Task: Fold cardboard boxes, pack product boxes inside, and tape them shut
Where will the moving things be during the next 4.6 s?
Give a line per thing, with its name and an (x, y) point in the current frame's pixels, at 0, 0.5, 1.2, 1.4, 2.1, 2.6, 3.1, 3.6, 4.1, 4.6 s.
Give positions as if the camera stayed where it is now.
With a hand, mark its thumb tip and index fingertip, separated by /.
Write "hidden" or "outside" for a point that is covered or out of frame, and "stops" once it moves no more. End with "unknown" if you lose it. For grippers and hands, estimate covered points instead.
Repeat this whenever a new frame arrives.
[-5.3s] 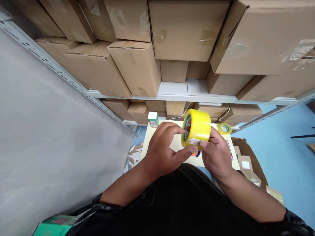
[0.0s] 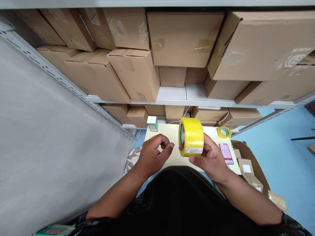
large yellow packing tape roll: (191, 137) (190, 134) (190, 136) (191, 137) (193, 137) (194, 140) (190, 146) (187, 146) (185, 142) (189, 137)
left hand: (171, 144)/(167, 148) (171, 142)/(170, 145) (172, 144)/(169, 147) (172, 145)/(169, 150) (168, 150)/(171, 151) (166, 150)/(168, 153) (164, 153)/(167, 154) (171, 147)/(169, 149) (186, 157)/(181, 148) (193, 157)/(188, 149)
right hand: (189, 158)/(186, 136) (188, 156)/(186, 134) (192, 148)/(187, 132) (192, 150)/(188, 133) (187, 155)/(187, 133) (188, 163)/(187, 142) (187, 163)/(181, 154) (187, 163)/(179, 154) (189, 160)/(181, 151) (199, 148)/(187, 149)

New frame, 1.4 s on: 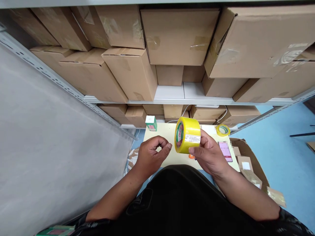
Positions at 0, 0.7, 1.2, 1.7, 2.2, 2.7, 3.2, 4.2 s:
large yellow packing tape roll: (188, 136) (189, 136) (190, 139) (187, 145) (183, 145) (181, 141) (186, 136) (187, 134)
left hand: (169, 144)/(166, 150) (165, 149)/(168, 150) (163, 149)/(165, 153) (162, 152)/(164, 154) (168, 147)/(166, 148) (183, 156)/(178, 147) (190, 156)/(185, 148) (190, 157)/(184, 139)
right hand: (188, 149)/(185, 132) (183, 154)/(183, 132) (184, 162)/(183, 141) (184, 162)/(177, 153) (184, 162)/(175, 154) (186, 159)/(178, 150) (195, 147)/(184, 148) (196, 125)/(183, 127)

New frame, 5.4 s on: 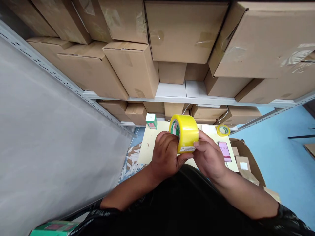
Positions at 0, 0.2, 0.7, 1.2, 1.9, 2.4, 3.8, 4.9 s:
large yellow packing tape roll: (184, 134) (183, 134) (180, 133) (181, 130) (178, 129) (179, 129) (191, 129) (192, 132)
left hand: (194, 159)/(184, 144) (194, 156)/(184, 144) (192, 153)/(182, 143) (192, 149)/(182, 143) (193, 145)/(183, 143) (192, 144)/(182, 142) (188, 132)/(184, 133) (186, 134)/(179, 138)
right hand: (192, 143)/(186, 135) (195, 140)/(187, 136) (193, 141)/(187, 136) (192, 137)/(185, 132) (193, 134)/(186, 130) (194, 132)/(185, 130) (191, 139)/(189, 140) (188, 141)/(187, 143)

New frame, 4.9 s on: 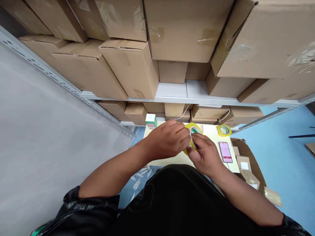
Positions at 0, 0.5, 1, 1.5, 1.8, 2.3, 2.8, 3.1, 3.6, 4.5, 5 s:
large yellow packing tape roll: (193, 136) (192, 140) (191, 144) (194, 146) (192, 145) (190, 147) (189, 150) (189, 149) (186, 140) (202, 126) (197, 132)
left hand: (187, 139)/(181, 142) (185, 145)/(181, 142) (185, 147)/(187, 146) (186, 149)/(187, 149) (183, 149)/(186, 150) (189, 157)/(190, 146) (184, 154)/(184, 153) (184, 154)/(185, 155) (179, 149)/(183, 148) (183, 145)/(181, 136) (190, 141)/(187, 146)
right hand: (189, 146)/(188, 147) (193, 148)/(191, 149) (192, 151)/(193, 155) (195, 149)/(195, 156) (193, 145)/(194, 152) (191, 144)/(194, 153) (189, 148)/(194, 154) (187, 147)/(193, 152) (187, 138)/(191, 145) (203, 128)/(199, 128) (197, 133)/(195, 132)

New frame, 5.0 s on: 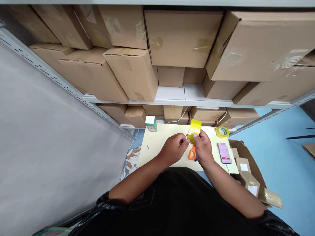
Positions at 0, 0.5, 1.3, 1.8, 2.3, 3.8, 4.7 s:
large yellow packing tape roll: (195, 131) (196, 134) (195, 138) (193, 141) (182, 158) (190, 171) (189, 171)
left hand: (188, 140)/(185, 145) (186, 145)/(185, 149) (176, 151)/(174, 155) (177, 154)/(176, 158) (172, 137)/(173, 142) (179, 171)/(181, 167) (179, 169)/(180, 172)
right hand: (195, 133)/(193, 132) (200, 129)/(199, 134) (202, 127)/(200, 130) (194, 140)/(196, 140) (188, 164)/(187, 143) (190, 170)/(189, 162) (190, 179)/(183, 160)

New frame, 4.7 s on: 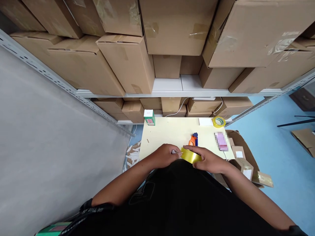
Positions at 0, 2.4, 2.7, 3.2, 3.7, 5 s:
large yellow packing tape roll: (190, 156) (216, 119) (211, 120) (209, 133) (211, 137) (187, 135)
left hand: (181, 155)/(182, 158) (152, 143)/(158, 136) (160, 130)/(160, 129) (167, 129)/(166, 129) (172, 123)/(170, 125) unknown
right hand: (191, 163)/(183, 147) (222, 114)/(223, 111) (215, 115)/(212, 114) (213, 127)/(211, 125) (214, 130)/(212, 130) (189, 129)/(188, 128)

